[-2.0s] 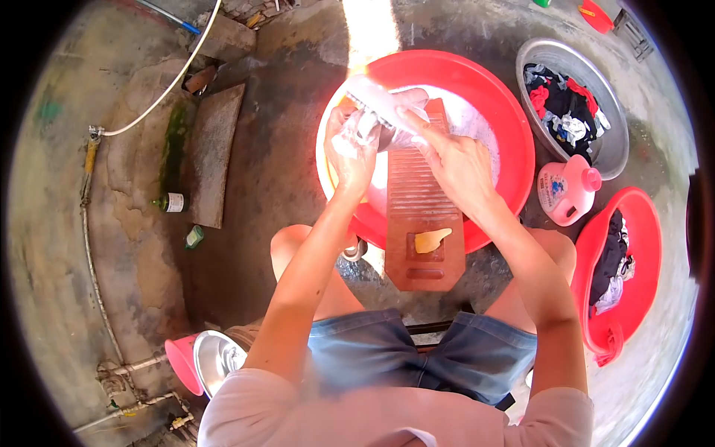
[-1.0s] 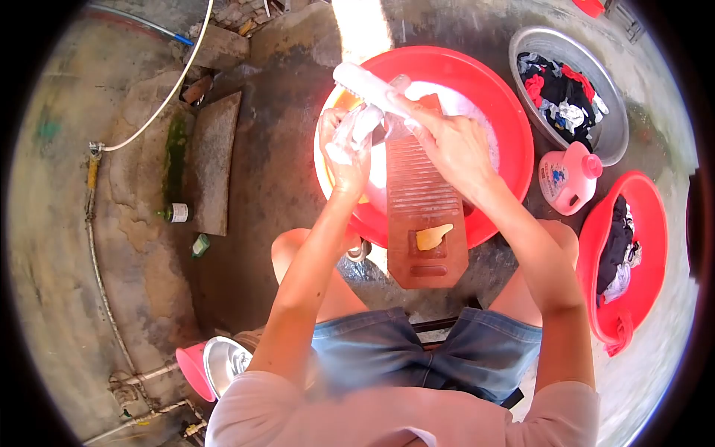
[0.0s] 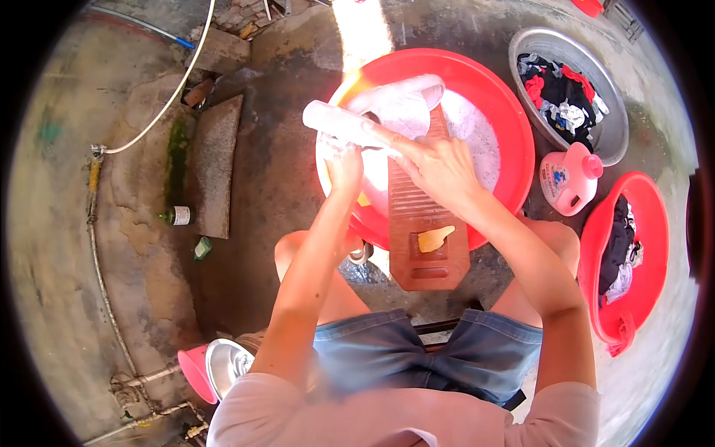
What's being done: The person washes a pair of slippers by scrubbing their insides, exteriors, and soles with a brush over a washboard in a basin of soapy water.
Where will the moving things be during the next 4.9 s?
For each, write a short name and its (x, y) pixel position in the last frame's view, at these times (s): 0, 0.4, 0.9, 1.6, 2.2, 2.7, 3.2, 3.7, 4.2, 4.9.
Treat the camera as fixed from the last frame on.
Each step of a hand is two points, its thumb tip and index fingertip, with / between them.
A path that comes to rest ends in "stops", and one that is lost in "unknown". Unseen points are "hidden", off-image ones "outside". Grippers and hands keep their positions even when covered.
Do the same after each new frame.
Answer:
white slipper: (385, 104) (378, 115) (378, 106) (379, 116) (368, 124) (388, 127) (375, 95) (357, 104) (338, 93) (327, 90)
pink scrub brush: (355, 129) (404, 86) (403, 84) (400, 90) (381, 93) (417, 93) (422, 77) (388, 89) (363, 150) (364, 149)
left hand: (362, 122)/(354, 119) (360, 123)/(353, 111) (349, 121)/(346, 111) (356, 123)/(351, 117) (365, 119)/(355, 118) (356, 124)/(348, 108) (390, 127)/(378, 112) (350, 118)/(356, 113) (341, 116)/(351, 111) (331, 116)/(319, 104)
right hand: (410, 142)/(388, 111) (426, 125)/(409, 94) (436, 118)/(422, 90) (429, 123)/(415, 91) (420, 129)/(401, 98) (443, 136)/(432, 104) (416, 121)/(424, 101) (426, 138)/(404, 103) (409, 166)/(386, 138) (412, 164)/(386, 140)

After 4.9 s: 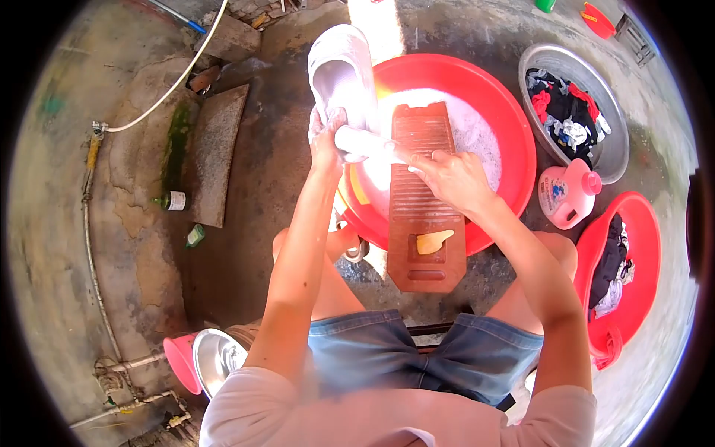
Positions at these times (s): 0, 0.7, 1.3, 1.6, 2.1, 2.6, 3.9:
white slipper: (344, 85) (350, 92) (395, 109) (408, 144) (361, 132) (368, 128) (386, 146)
pink scrub brush: (378, 146) (370, 169) (457, 58) (418, 91) (423, 87) (419, 85) (406, 83)
left hand: (346, 111)/(334, 98) (351, 110)/(371, 110) (423, 141)/(424, 142) (417, 141)/(406, 115) (372, 127)/(375, 106) (378, 124)/(373, 105) (393, 122)/(380, 111)
right hand: (423, 165)/(401, 139) (412, 177)/(389, 152) (448, 113)/(456, 101) (443, 130)/(440, 101) (450, 129)/(437, 96) (445, 130)/(431, 94) (436, 132)/(422, 96)

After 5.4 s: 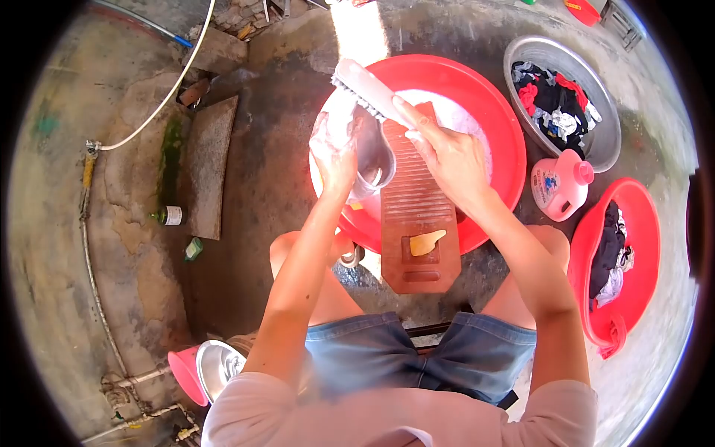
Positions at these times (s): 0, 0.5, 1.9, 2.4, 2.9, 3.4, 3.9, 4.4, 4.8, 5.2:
white slipper: (360, 145) (394, 140) (359, 142) (375, 137) (403, 130) (374, 122) (354, 126) (355, 129) (369, 116) (368, 119)
pink scrub brush: (378, 96) (409, 76) (376, 124) (365, 121) (416, 72) (354, 132) (371, 104) (367, 102) (346, 137) (388, 85)
left hand: (360, 124)/(347, 109) (399, 144)/(379, 118) (364, 143)/(355, 131) (370, 142)/(362, 125) (403, 143)/(384, 112) (370, 130)/(366, 124) (360, 126)/(356, 105) (357, 129)/(351, 115) (364, 129)/(356, 113) (363, 126)/(357, 107)
right hand: (409, 139)/(394, 100) (416, 127)/(416, 105) (417, 148)/(399, 119) (405, 146)/(387, 114) (418, 129)/(419, 110) (407, 154)/(387, 118) (411, 142)/(387, 109) (407, 145)/(381, 111) (399, 153)/(374, 120) (417, 133)/(402, 94)

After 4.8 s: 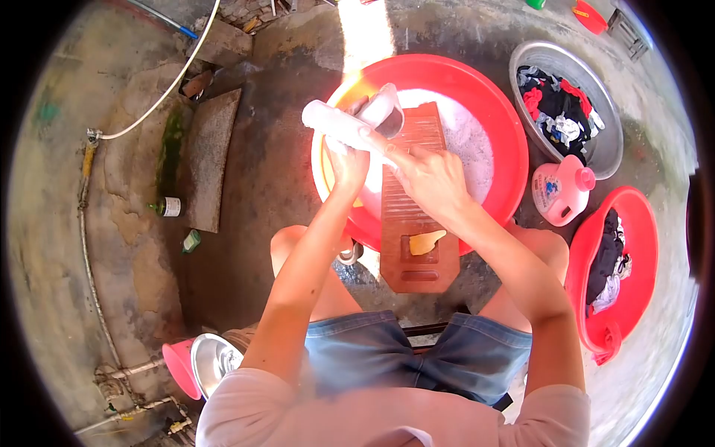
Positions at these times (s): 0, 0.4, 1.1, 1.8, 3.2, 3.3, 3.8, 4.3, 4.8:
white slipper: (375, 113) (373, 115) (381, 106) (380, 88) (388, 99) (388, 109) (398, 138) (381, 132) (376, 138)
pink scrub brush: (352, 132) (396, 82) (398, 86) (387, 99) (374, 107) (422, 86) (418, 77) (407, 73) (387, 91)
left hand: (369, 125)/(362, 109) (369, 122)/(363, 103) (365, 118)/(355, 99) (350, 118)/(342, 102) (361, 118)/(356, 105) (365, 119)/(361, 103) (400, 138)/(389, 118) (378, 123)/(365, 112) (379, 123)/(369, 107)
right hand: (405, 151)/(381, 116) (424, 131)/(411, 91) (433, 129)/(422, 91) (432, 130)/(421, 95) (423, 144)/(408, 106) (436, 126)/(429, 85) (425, 121)/(426, 95) (442, 125)/(430, 83) (432, 125)/(429, 89)

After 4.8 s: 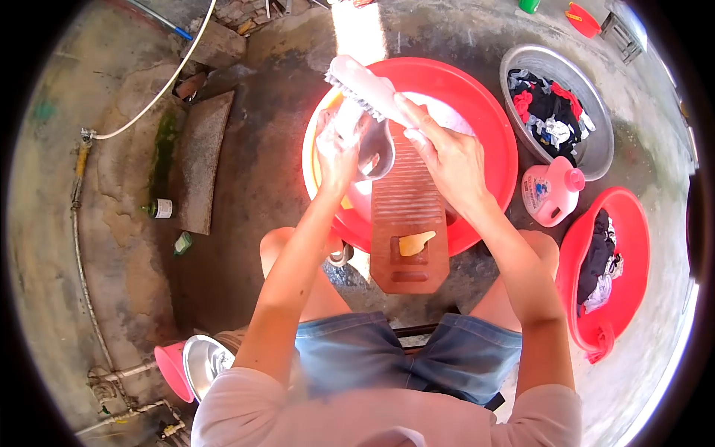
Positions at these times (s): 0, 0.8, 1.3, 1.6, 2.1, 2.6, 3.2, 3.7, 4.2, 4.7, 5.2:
white slipper: (364, 140) (389, 112) (386, 119) (390, 124) (394, 142) (397, 140) (398, 138) (397, 135) (396, 140) (395, 134) (399, 126)
pink scrub brush: (374, 94) (448, 86) (438, 91) (435, 94) (422, 107) (427, 104) (426, 101) (431, 99) (429, 105) (431, 100) (427, 95)
left hand: (367, 125)/(358, 110) (385, 143)/(383, 126) (390, 152)/(391, 139) (388, 162)/(394, 152) (393, 177)/(394, 168) (391, 167)/(394, 161) (383, 155)/(388, 151) (391, 159)/(394, 154) (391, 164)/(395, 158) (391, 149)/(394, 153) (390, 161)/(398, 149)
right hand: (419, 127)/(415, 91) (434, 140)/(427, 127) (427, 143)/(422, 135) (425, 143)/(421, 138) (423, 153)/(418, 149) (429, 149)/(424, 148) (432, 149)/(426, 145) (433, 143)/(427, 143) (429, 147)/(424, 147) (429, 143)/(424, 142) (428, 148)/(433, 134)

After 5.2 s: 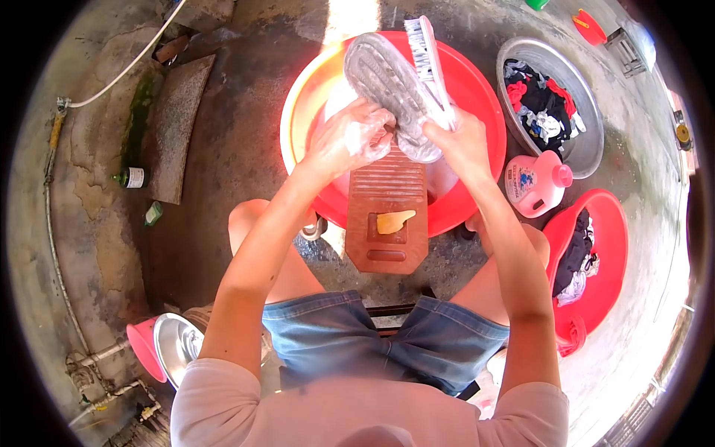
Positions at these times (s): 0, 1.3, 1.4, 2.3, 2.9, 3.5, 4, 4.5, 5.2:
white slipper: (394, 96) (301, 110) (304, 119) (332, 212) (334, 238) (330, 242) (340, 213) (337, 183) (366, 167)
pink scrub brush: (430, 68) (397, 256) (387, 252) (390, 338) hidden hidden hidden hidden hidden
left hand: (381, 133)/(391, 121) (279, 98)/(309, 69) (280, 109)/(314, 78) (358, 267)/(372, 206) (386, 314)/(383, 237) (376, 313)/(381, 224) (345, 275)/(343, 195) (346, 260)/(352, 181) (363, 248)/(375, 176)
right hand: (425, 123)/(430, 109) (402, 259)/(396, 269) (397, 259)/(397, 264) (397, 300)/(398, 270) (405, 303)/(403, 294) (401, 308)/(406, 298) (418, 302)/(421, 293) (487, 350)/(459, 297) (572, 217)/(562, 213)

